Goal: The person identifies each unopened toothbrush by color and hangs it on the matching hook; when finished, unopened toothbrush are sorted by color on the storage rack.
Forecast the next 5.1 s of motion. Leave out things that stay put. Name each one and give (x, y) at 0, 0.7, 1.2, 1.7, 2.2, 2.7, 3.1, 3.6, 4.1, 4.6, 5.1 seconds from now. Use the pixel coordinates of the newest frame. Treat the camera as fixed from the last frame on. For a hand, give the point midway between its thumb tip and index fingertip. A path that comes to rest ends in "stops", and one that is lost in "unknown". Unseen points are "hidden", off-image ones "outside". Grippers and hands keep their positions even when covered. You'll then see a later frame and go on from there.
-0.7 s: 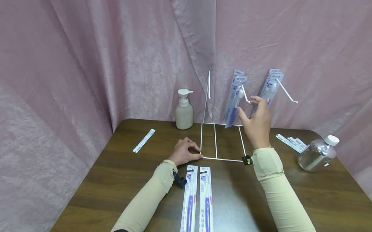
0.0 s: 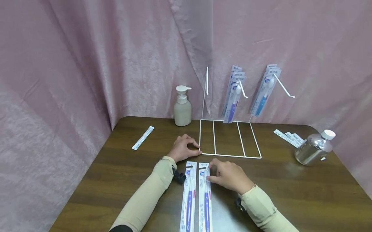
packaged purple toothbrush: (205, 198) (207, 197) (217, 176) (236, 135) (244, 122) (238, 110) (235, 104) (235, 103) stops
right hand: (206, 172) (205, 173) (214, 156) (239, 123) (245, 109) (241, 100) (239, 96) (239, 99) (196, 158) (190, 171) (193, 170)

